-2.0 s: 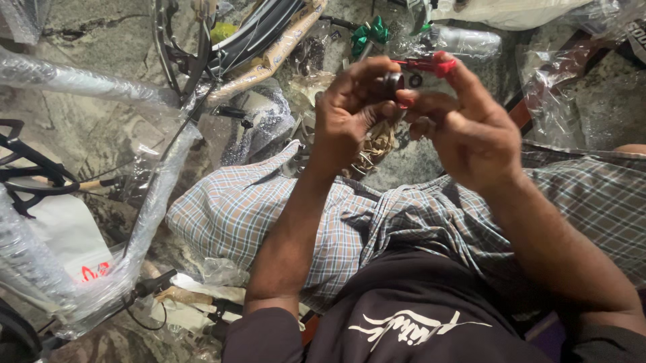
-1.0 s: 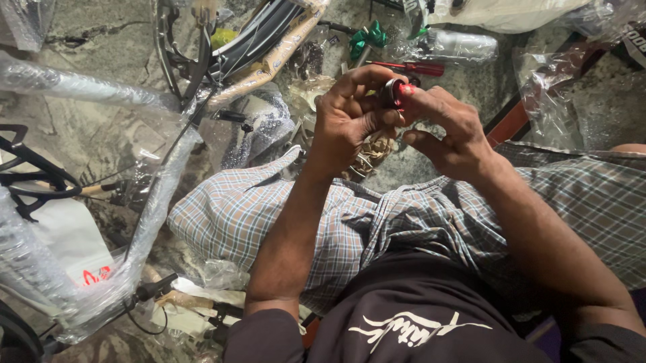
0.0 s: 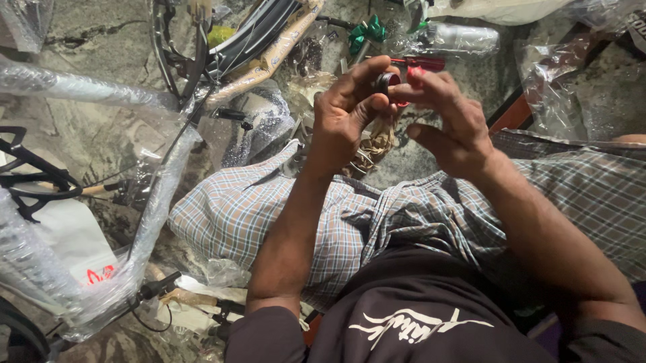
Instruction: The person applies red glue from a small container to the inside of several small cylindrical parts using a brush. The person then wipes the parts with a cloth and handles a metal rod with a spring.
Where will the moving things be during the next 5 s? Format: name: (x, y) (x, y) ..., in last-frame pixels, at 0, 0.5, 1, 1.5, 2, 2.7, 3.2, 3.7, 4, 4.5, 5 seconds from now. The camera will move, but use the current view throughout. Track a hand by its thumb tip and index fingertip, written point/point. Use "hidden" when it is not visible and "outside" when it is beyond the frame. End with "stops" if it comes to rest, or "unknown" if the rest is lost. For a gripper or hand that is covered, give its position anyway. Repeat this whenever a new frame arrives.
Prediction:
small dark metal bearing cup: (388, 82) (385, 83) (396, 91) (391, 86) (380, 83) (375, 88) (361, 74) hidden hidden hidden hidden
left hand: (384, 97)/(386, 58) (387, 104)/(381, 57) (387, 96)/(392, 66) (384, 102)/(389, 67) (378, 98)/(371, 71) (389, 96)/(371, 81) (357, 87)/(357, 49) (373, 126)/(376, 120) (357, 98)/(360, 88) (385, 90)/(387, 82) (386, 87)/(389, 76)
right hand: (403, 125)/(413, 69) (392, 134)/(404, 88) (403, 122)/(423, 73) (415, 117)/(434, 68) (430, 130)/(433, 63) (403, 147)/(423, 79) (435, 92)/(450, 42) (433, 72)/(433, 70) (457, 62)/(458, 50) (432, 99)/(429, 68) (410, 103)/(408, 67)

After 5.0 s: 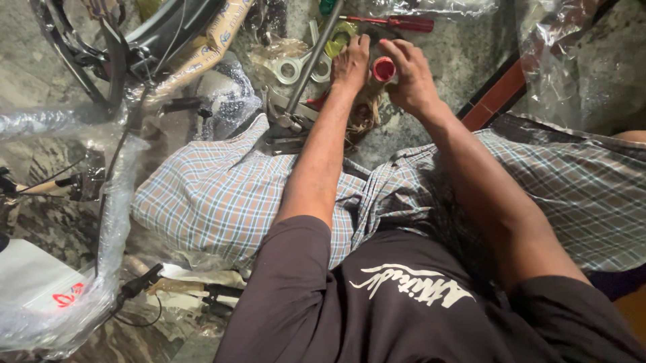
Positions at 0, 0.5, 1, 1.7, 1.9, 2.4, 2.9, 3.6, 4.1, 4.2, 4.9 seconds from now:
small dark metal bearing cup: hidden hidden hidden (322, 117) (328, 130) (346, 139) (360, 149) (348, 132) (353, 130) stops
left hand: (363, 55)/(365, 41) (350, 20)/(350, 24) (366, 14)/(379, 43) (302, 115)/(311, 77) (328, 136)/(317, 101) (346, 146)/(341, 123) (344, 146)/(352, 125) (350, 144)/(341, 115) (351, 138)/(343, 117) (349, 140)/(341, 119) (345, 134)/(349, 97)
right hand: (389, 83)/(384, 42) (391, 73)/(393, 47) (374, 92)/(369, 81) (409, 84)/(391, 35) (402, 142)/(382, 117) (398, 137)/(362, 131) (404, 161)/(412, 150) (423, 173)/(427, 102) (389, 158)/(381, 151) (402, 154)/(395, 144) (392, 144)/(374, 141)

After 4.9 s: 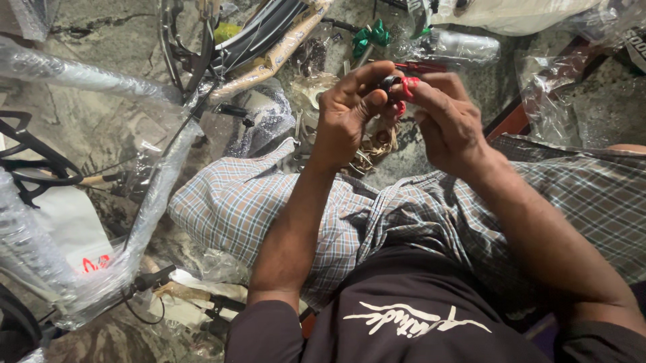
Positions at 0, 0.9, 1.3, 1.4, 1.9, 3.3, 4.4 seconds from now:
small dark metal bearing cup: (392, 87) (386, 83) (393, 88) (391, 88) (387, 83) (386, 87) (383, 120)
left hand: (381, 94)/(387, 67) (387, 97)/(386, 64) (378, 93)/(388, 73) (379, 93)/(387, 72) (381, 100)/(379, 66) (381, 100)/(381, 82) (368, 81)/(393, 118)
right hand: (418, 106)/(407, 82) (414, 109)/(409, 82) (416, 102)/(419, 74) (413, 106)/(409, 79) (425, 123)/(445, 59) (406, 128)/(414, 71) (406, 127)/(407, 101)

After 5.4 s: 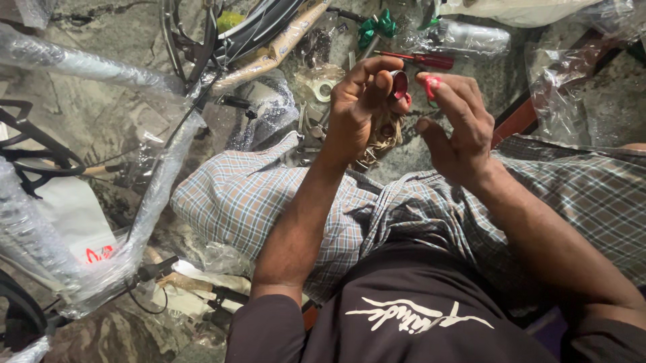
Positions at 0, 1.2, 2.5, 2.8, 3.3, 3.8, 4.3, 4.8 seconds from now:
small dark metal bearing cup: (397, 84) (393, 99) (385, 86) (387, 90) (389, 94) (391, 103) (393, 100) (392, 73)
left hand: (379, 78)/(398, 68) (383, 71)/(397, 99) (371, 68)/(385, 76) (370, 66)/(391, 83) (368, 68)/(395, 89) (383, 70)/(399, 98) (383, 72)/(396, 101) (382, 83)/(388, 51)
right hand: (421, 117)/(435, 83) (412, 117)/(404, 104) (414, 115)/(408, 95) (415, 111)/(400, 100) (414, 149)/(396, 97) (416, 133)/(424, 85) (404, 130)/(404, 90) (437, 124)/(457, 43)

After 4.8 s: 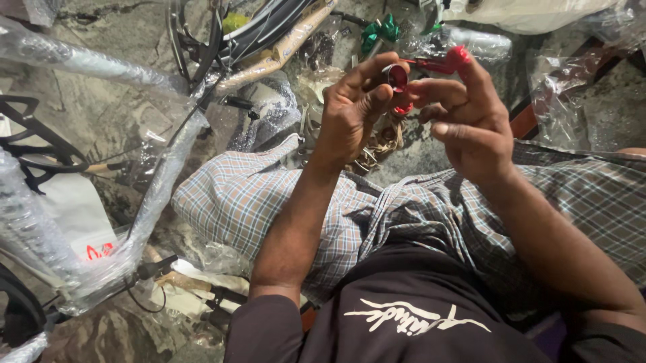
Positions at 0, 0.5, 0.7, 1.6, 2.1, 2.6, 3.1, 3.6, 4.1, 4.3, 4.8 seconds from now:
small dark metal bearing cup: (396, 78) (402, 84) (407, 85) (370, 69) hidden hidden hidden hidden (378, 142) stops
small dark metal bearing cup: (404, 71) (404, 71) (404, 71) (404, 71) (404, 71) (404, 71) (404, 71) (399, 64) (415, 36) (390, 53) (385, 70)
left hand: (385, 87)/(392, 57) (389, 89)/(395, 68) (395, 93)/(404, 66) (370, 82)/(377, 61) (387, 141)/(387, 129) (385, 129)/(382, 119) (401, 82)/(406, 72) (405, 68)/(400, 64) (403, 45)/(404, 18) (384, 69)/(385, 38) (386, 85)/(381, 51)
right hand: (440, 128)/(459, 49) (407, 134)/(424, 91) (435, 118)/(454, 81) (469, 96)/(480, 46) (444, 81)/(447, 79) (458, 63)/(477, 33) (495, 58)/(525, 23) (483, 55)/(499, 13) (448, 70)/outside (425, 103)/(479, 18) (404, 121)/(425, 56)

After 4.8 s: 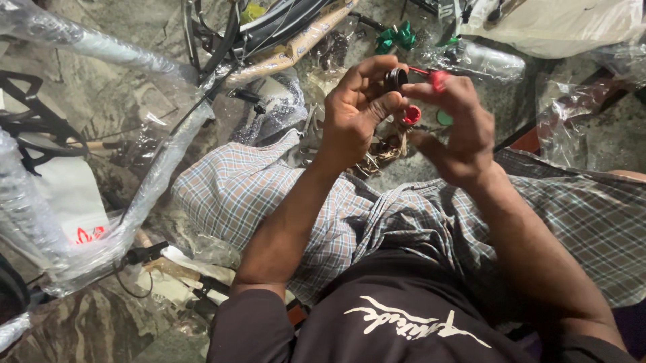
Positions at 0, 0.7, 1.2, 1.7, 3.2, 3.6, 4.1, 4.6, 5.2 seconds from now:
small dark metal bearing cup: (397, 81) (408, 88) (411, 92) (406, 85) (402, 88) (413, 98) (418, 108) (410, 102) (411, 97)
left hand: (396, 95)/(394, 59) (401, 105)/(404, 69) (397, 95)/(403, 64) (397, 97)/(401, 61) (404, 100)/(403, 70) (402, 114)/(410, 88) (416, 123)/(425, 104) (412, 118)/(418, 90) (403, 109)/(407, 79)
right hand: (410, 134)/(439, 72) (409, 143)/(420, 90) (434, 136)/(469, 68) (426, 137)/(461, 69) (420, 119)/(409, 106) (450, 133)/(439, 104) (465, 100)/(433, 100) (491, 76)/(447, 75) (487, 88)/(434, 81)

